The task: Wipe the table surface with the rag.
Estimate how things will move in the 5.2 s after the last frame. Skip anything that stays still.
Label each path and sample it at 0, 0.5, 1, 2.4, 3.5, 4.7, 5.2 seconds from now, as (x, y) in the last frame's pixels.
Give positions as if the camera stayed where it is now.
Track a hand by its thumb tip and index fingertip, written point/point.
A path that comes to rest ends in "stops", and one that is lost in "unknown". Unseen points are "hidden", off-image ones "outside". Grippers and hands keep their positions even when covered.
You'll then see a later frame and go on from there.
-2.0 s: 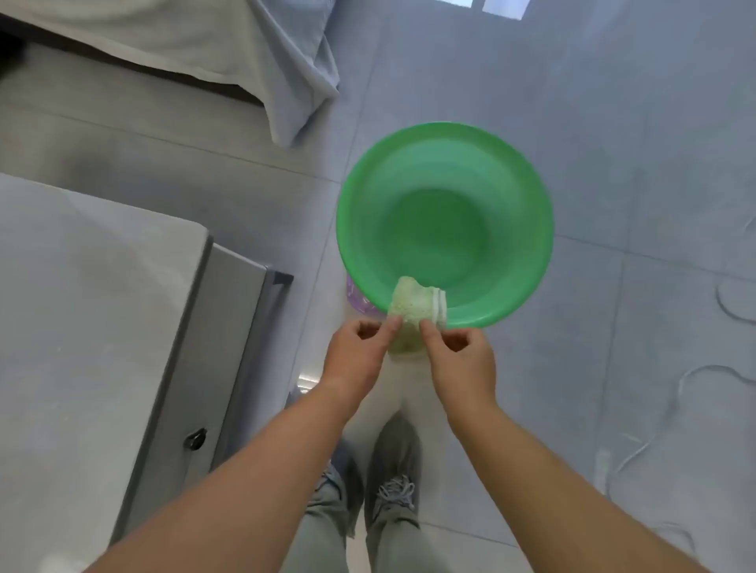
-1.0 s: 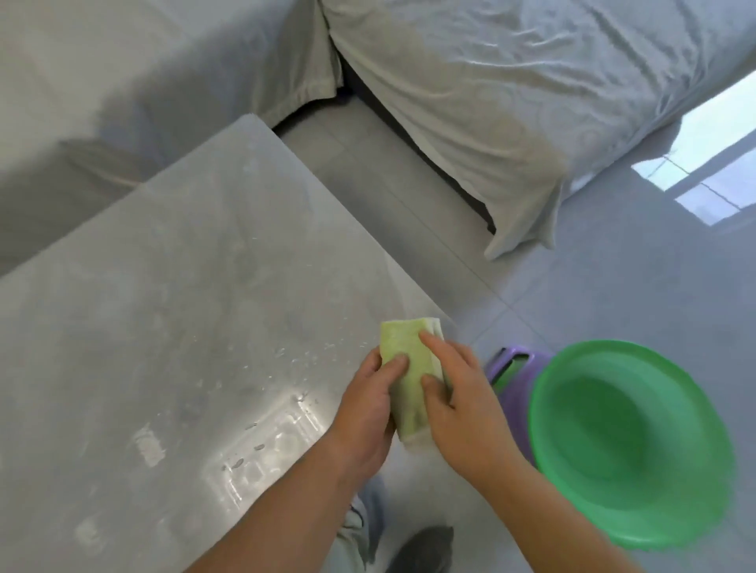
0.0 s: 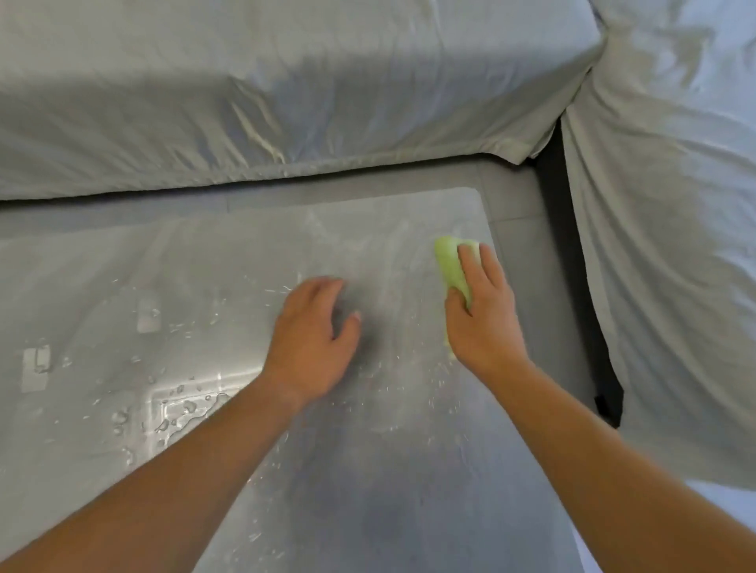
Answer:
light green rag: (455, 269) (430, 222) (428, 194) (409, 280) (386, 263) (454, 318) (489, 366)
left hand: (355, 312)/(344, 281) (341, 288)/(322, 256) (339, 290)/(320, 253) (336, 296)/(317, 259) (324, 355)/(310, 306) (338, 397)/(319, 346) (343, 401)/(320, 347)
right hand: (456, 290)/(460, 246) (441, 255)/(424, 214) (434, 229)/(425, 186) (431, 321)/(405, 278) (389, 310)/(378, 262) (452, 353)/(451, 312) (483, 403)/(485, 358)

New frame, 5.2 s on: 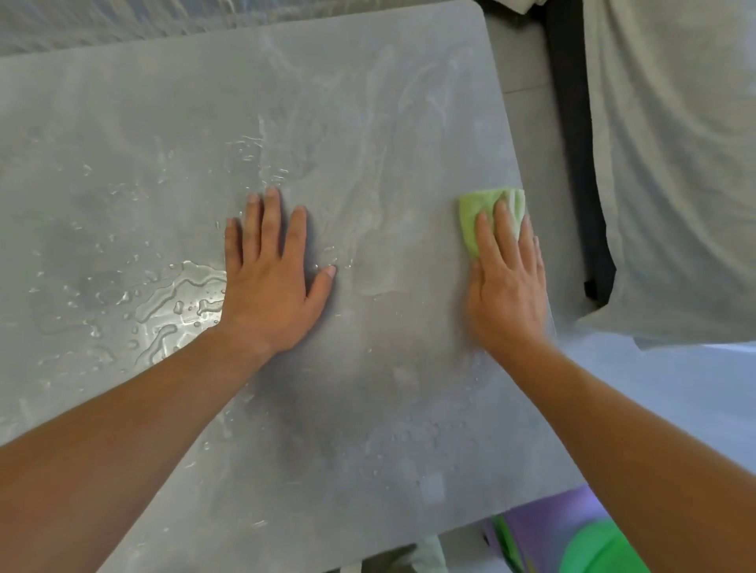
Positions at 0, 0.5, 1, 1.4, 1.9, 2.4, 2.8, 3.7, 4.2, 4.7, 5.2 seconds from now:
light green rag: (490, 217) (362, 254) (357, 285) (357, 300) (407, 272) (495, 239) (501, 271) (372, 292) (483, 311) (515, 377) (411, 429)
left hand: (328, 263)/(296, 207) (310, 276)/(289, 220) (306, 301)/(285, 240) (310, 317)/(289, 265) (330, 330)/(300, 278) (333, 327)/(300, 276) (332, 329)/(301, 278) (308, 366)/(300, 316) (343, 389)/(330, 335) (351, 434)/(339, 375) (318, 455)/(312, 395)
right hand: (481, 260)/(485, 209) (384, 299)/(362, 257) (394, 323)/(353, 288) (393, 342)/(353, 306) (453, 305)/(407, 272) (510, 287)/(490, 240) (512, 321)/(498, 270) (379, 337)/(370, 292) (486, 361)/(478, 313) (523, 429)/(516, 380) (427, 490)/(405, 435)

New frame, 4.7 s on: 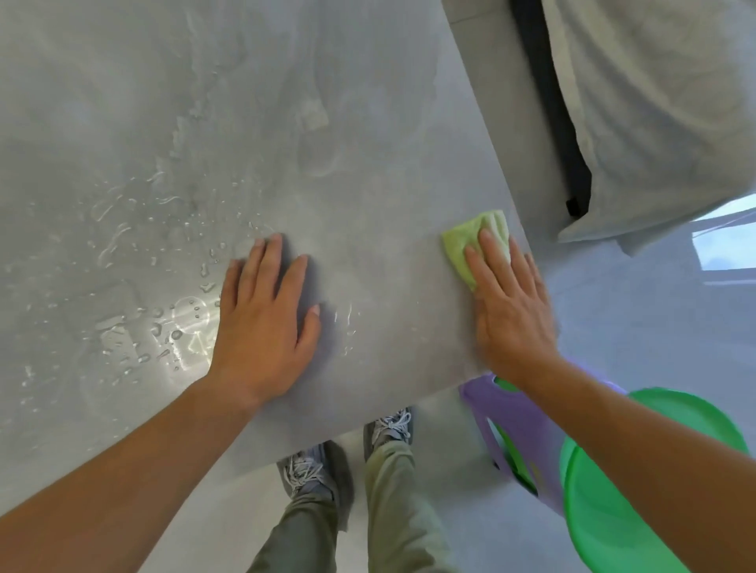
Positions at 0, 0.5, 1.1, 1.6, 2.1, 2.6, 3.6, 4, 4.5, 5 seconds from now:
light green rag: (475, 245) (374, 302) (314, 311) (397, 325) (348, 347) (295, 238) outside outside outside (163, 4)
left hand: (312, 304)/(297, 258) (282, 327)/(273, 278) (262, 331)/(264, 283) (302, 350)/(295, 306) (283, 342)/(284, 300) (172, 225)/(153, 185) (77, 67)/(69, 31) (74, 64)/(65, 30) (66, 91)/(40, 55) (65, 96)/(37, 54)
right hand: (490, 297)/(475, 246) (398, 358)/(369, 308) (342, 362)/(312, 320) (409, 372)/(393, 333) (381, 395)/(343, 355) (328, 286)/(294, 246) (193, 3)/outside (138, 39)/(87, 6) (201, 4)/outside (197, 66)/(164, 18)

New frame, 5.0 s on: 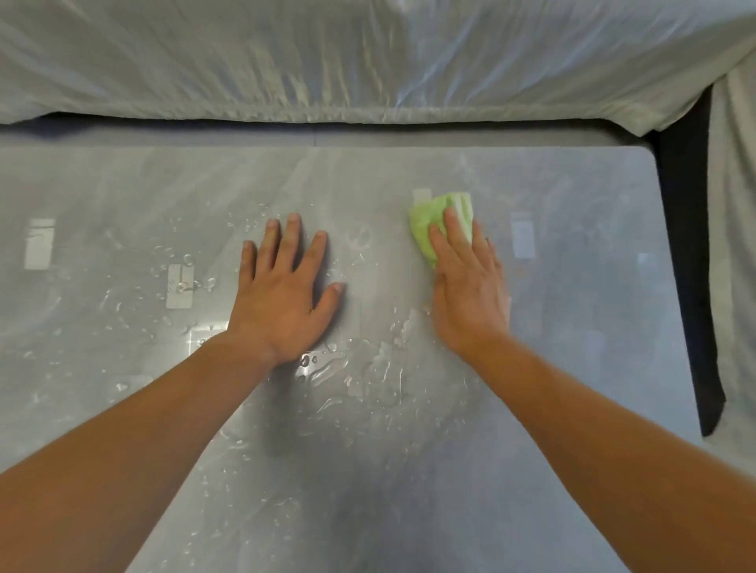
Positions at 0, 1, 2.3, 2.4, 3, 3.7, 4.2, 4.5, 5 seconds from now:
light green rag: (439, 222) (454, 212) (327, 254) (321, 317) (443, 312) (317, 298) (303, 377) (407, 335) (437, 400)
left hand: (337, 281)/(317, 228) (319, 319)/(320, 276) (283, 349)/(278, 303) (283, 353)/(277, 305) (287, 391)/(284, 340) (263, 411)/(263, 361) (256, 417)/(255, 360) (270, 459)/(274, 398) (291, 479)/(276, 416)
right hand: (448, 276)/(433, 229) (457, 257)/(448, 215) (344, 314)/(325, 262) (354, 372)/(320, 327) (448, 362)/(444, 314) (328, 358)/(319, 301) (333, 436)/(306, 385) (428, 394)/(410, 339) (448, 466)/(434, 407)

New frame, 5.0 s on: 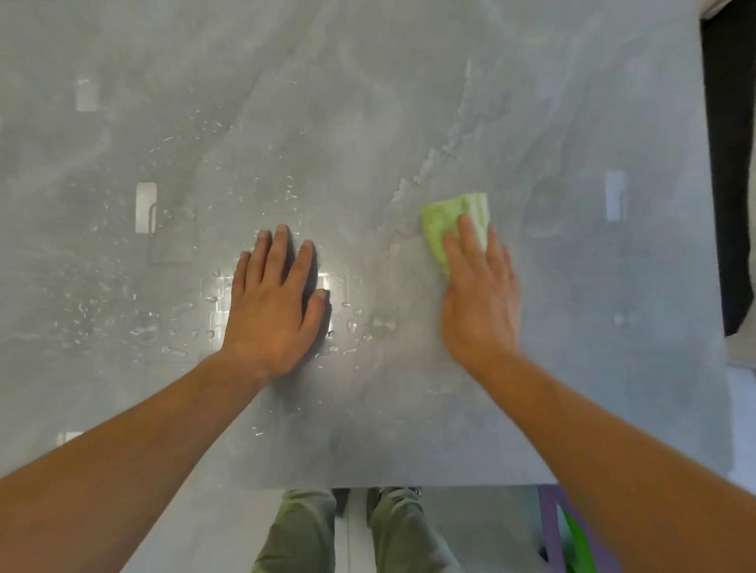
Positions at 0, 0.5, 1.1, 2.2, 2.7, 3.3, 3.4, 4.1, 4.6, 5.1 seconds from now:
light green rag: (454, 227) (368, 321) (337, 245) (332, 392) (301, 391) (449, 385) (398, 420) (369, 308) (377, 210) (387, 40)
left hand: (319, 286)/(304, 242) (297, 289)/(292, 243) (264, 310)/(265, 268) (262, 420)/(267, 372) (256, 421)/(254, 368) (305, 437)/(307, 386) (299, 437)/(306, 388) (225, 375)/(233, 330) (190, 290)/(195, 249) (201, 119)/(191, 81)
right hand: (463, 290)/(451, 234) (391, 375)/(371, 329) (370, 295)/(341, 255) (355, 451)/(335, 400) (340, 436)/(301, 400) (452, 451)/(440, 392) (426, 483)/(398, 431) (384, 366)/(369, 313) (368, 265)/(374, 214) (387, 95)/(384, 43)

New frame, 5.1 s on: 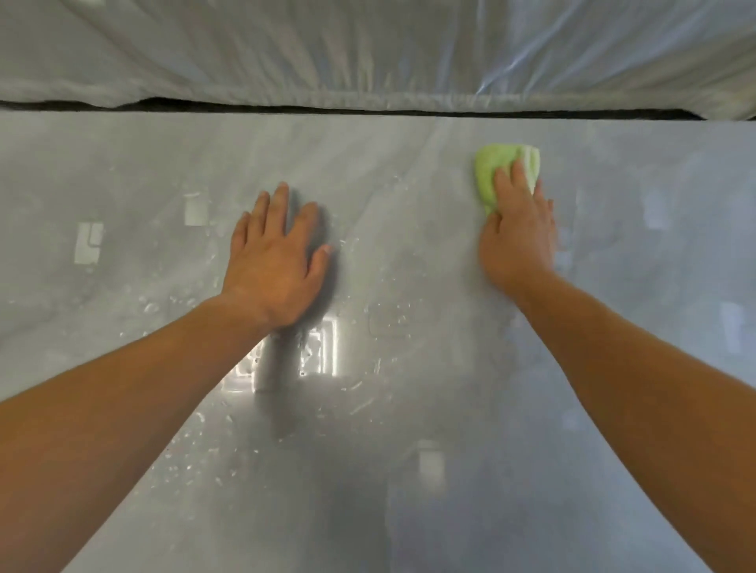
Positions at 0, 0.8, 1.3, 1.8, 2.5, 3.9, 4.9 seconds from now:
light green rag: (506, 172) (413, 116) (364, 176) (385, 224) (342, 273) (420, 274) (355, 392)
left hand: (322, 245)/(309, 202) (324, 224)/(318, 194) (310, 231)/(296, 187) (305, 261)/(298, 219) (275, 275)/(274, 233) (263, 374)/(262, 323) (259, 468)/(258, 402)
right hand: (503, 222)/(499, 173) (419, 169)/(404, 124) (396, 224)/(364, 183) (426, 271)/(390, 233) (362, 327)/(342, 280) (430, 328)/(415, 280) (361, 452)/(352, 401)

